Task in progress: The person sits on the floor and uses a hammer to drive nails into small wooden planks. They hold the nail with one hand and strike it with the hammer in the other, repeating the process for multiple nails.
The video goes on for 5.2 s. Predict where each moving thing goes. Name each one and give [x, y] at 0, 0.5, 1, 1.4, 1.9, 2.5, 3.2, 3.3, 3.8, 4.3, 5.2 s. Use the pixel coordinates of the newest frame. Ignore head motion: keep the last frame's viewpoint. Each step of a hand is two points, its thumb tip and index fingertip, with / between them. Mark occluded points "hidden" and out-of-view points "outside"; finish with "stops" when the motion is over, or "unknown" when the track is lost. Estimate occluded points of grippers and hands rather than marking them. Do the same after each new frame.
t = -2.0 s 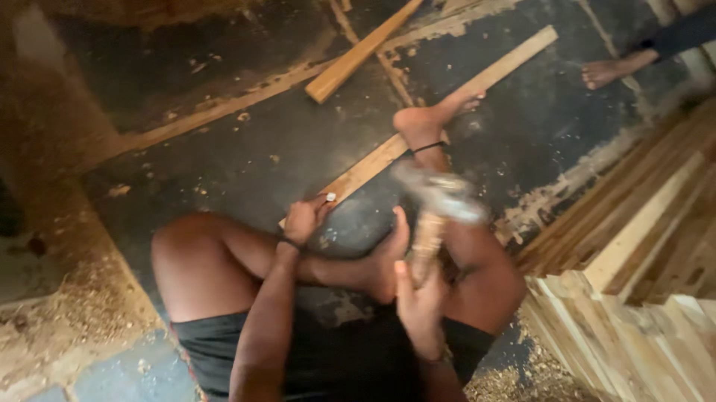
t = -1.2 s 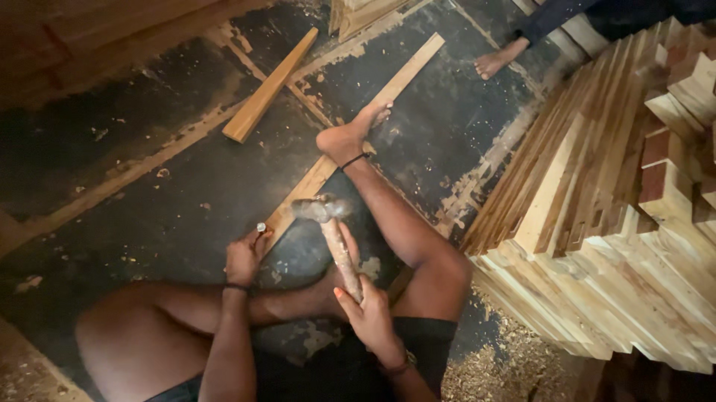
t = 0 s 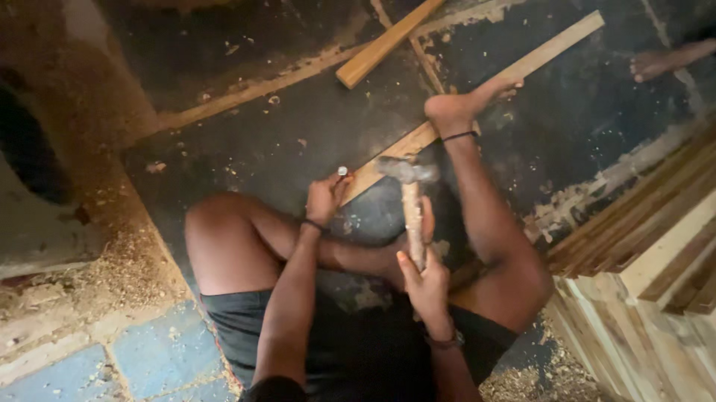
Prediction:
ball-peen hammer with wooden handle: [413, 214] [478, 217] [399, 225] [459, 207] [407, 212] [437, 205] [383, 205] [393, 207] [440, 207] [390, 216] [466, 208]
large metal nail: [340, 175] [347, 182] [345, 181] [342, 176] [351, 181] [341, 174] [351, 182] [351, 185] [350, 179] [354, 185] [342, 179]
right hand: [401, 253]/[411, 258] [432, 250]/[442, 250] [396, 263]/[408, 261] [432, 251]/[436, 254] [404, 244]/[417, 245] [416, 248]/[421, 253] [386, 241]/[401, 237] [389, 242]/[401, 240] [417, 249]/[426, 256] [388, 247]/[404, 243] [426, 242]/[433, 240]

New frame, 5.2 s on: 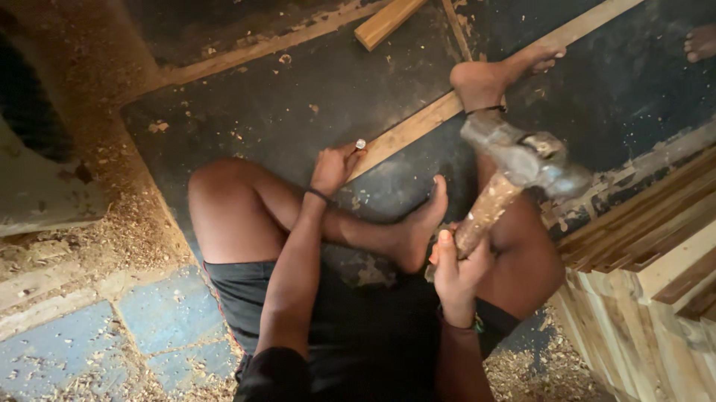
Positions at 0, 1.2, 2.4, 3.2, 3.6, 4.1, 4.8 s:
ball-peen hammer with wooden handle: [494, 199] [455, 190] [458, 199] [435, 208] [458, 204] [428, 202] [457, 192]
large metal nail: [357, 147] [365, 151] [368, 155] [361, 148] [370, 158] [356, 151] [363, 155]
right hand: [444, 231]/[452, 229] [426, 233]/[436, 237] [427, 238]/[437, 243] [419, 248]/[424, 258] [430, 244]/[439, 249] [414, 237]/[420, 243] [429, 241]/[436, 244]

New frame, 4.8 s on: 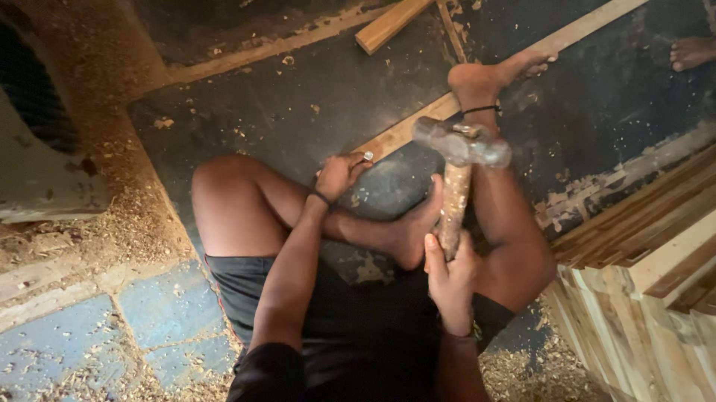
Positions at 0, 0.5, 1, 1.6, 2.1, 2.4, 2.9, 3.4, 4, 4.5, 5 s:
ball-peen hammer with wooden handle: [455, 190] [417, 207] [442, 199] [398, 203] [445, 202] [470, 202] [433, 199] [483, 193] [408, 192] [474, 225] [486, 227]
large metal nail: [365, 159] [362, 159] [362, 161] [362, 163] [360, 158] [361, 157] [361, 159] [353, 149] [359, 151] [321, 135] [339, 137]
left hand: [367, 166]/[368, 158] [366, 163]/[368, 157] [363, 167]/[364, 161] [363, 171]/[365, 161] [362, 164]/[360, 158] [362, 162]/[361, 156] [361, 163]/[363, 154] [359, 154]/[357, 147] [361, 157]/[361, 148] [333, 135]/[333, 134] [347, 139]/[347, 135]
right hand: [429, 237]/[435, 239] [409, 240]/[419, 238] [420, 240]/[424, 249] [393, 237]/[408, 235] [420, 244]/[424, 251] [432, 242]/[438, 241] [416, 235]/[424, 240] [441, 235]/[447, 234] [399, 227]/[409, 229] [446, 275]/[446, 272] [442, 267]/[450, 263]

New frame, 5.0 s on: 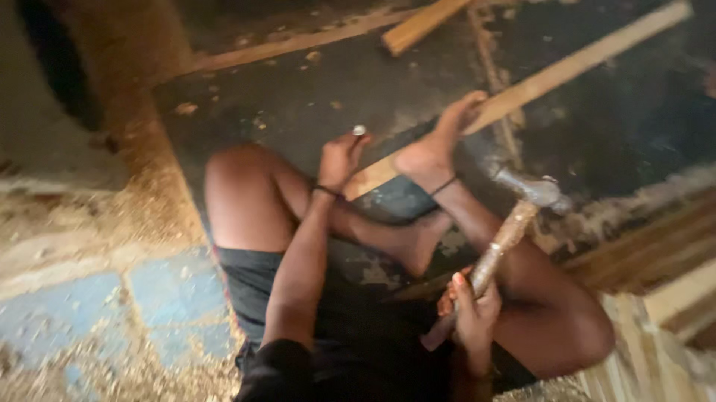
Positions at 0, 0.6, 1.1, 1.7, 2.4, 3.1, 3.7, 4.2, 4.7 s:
ball-peen hammer with wooden handle: [506, 237] [431, 221] [471, 200] [416, 203] [489, 190] [431, 190] [441, 177] [423, 206] [529, 213]
large metal nail: [357, 136] [370, 152] [378, 159] [374, 151] [371, 148] [368, 144] stops
left hand: [364, 139]/[364, 135] [374, 161]/[376, 154] [379, 163]/[380, 156] [376, 159]/[375, 154] [371, 154]/[372, 148] [371, 154]/[371, 145] stops
right hand: [458, 275]/[466, 272] [407, 261]/[417, 261] [435, 241]/[450, 239] [409, 245]/[424, 240] [439, 231]/[454, 228] [414, 236]/[434, 234] [418, 215]/[442, 210] [411, 248]/[424, 248] [459, 236]/[473, 235]

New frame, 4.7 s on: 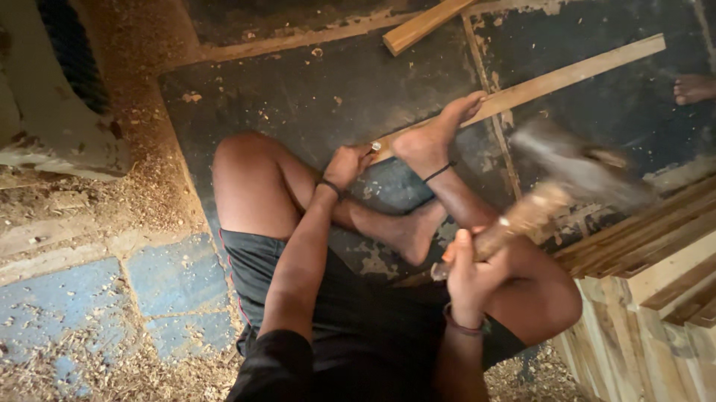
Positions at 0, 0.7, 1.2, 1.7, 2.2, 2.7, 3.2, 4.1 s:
ball-peen hammer with wooden handle: [528, 212] [419, 193] [527, 197] [423, 187] [456, 236] [442, 259] [446, 220] [446, 220]
large metal nail: [371, 150] [372, 152] [371, 148] [374, 150] [354, 145] [366, 161] [412, 199] [444, 243]
left hand: [373, 157]/[375, 150] [376, 159]/[377, 153] [371, 156]/[376, 147] [376, 158]/[372, 153] [361, 146]/[361, 142] [373, 171]/[367, 166] [413, 211]/[407, 202] [418, 81]/[416, 48]
right hand: [463, 233]/[476, 232] [410, 233]/[426, 225] [464, 222]/[477, 222] [407, 230]/[421, 229] [423, 275]/[427, 273] [431, 273]/[428, 275] [445, 245]/[471, 242] [447, 242]/[438, 237]

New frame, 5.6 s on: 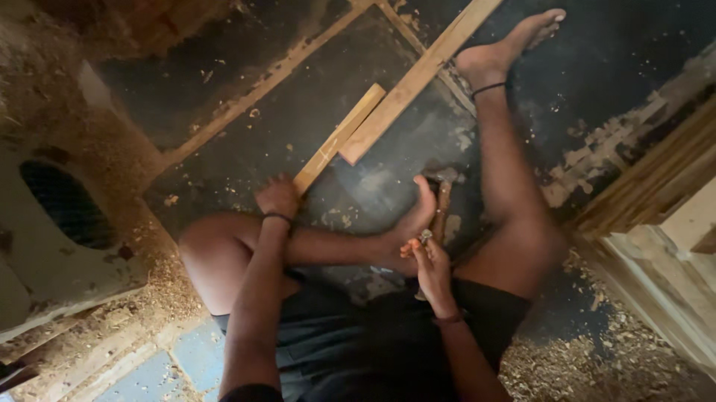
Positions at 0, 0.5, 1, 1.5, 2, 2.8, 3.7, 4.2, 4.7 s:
large metal nail: [423, 239] [426, 236] [423, 240] [432, 235] [426, 238] [432, 241] [386, 195] [386, 188] [384, 199]
short tapered wooden plank: [333, 143] [353, 126] [369, 162] [336, 134] [361, 149] [341, 177] [345, 183] stops
left hand: [301, 193]/[285, 185] [315, 200]/[297, 190] [319, 197]/[314, 198] [287, 173]/[281, 175] [341, 189]/[320, 161] [314, 200]/[310, 203] [385, 207]/[393, 196] [378, 198]/[386, 181] [386, 203]/[391, 194]
right hand: [416, 242]/[410, 244] [419, 241]/[412, 243] [417, 243]/[410, 244] [423, 240]/[414, 241] [421, 241]/[413, 244] [424, 245]/[417, 247] [380, 197]/[388, 191] [386, 195]/[389, 192] [385, 201]/[386, 193]

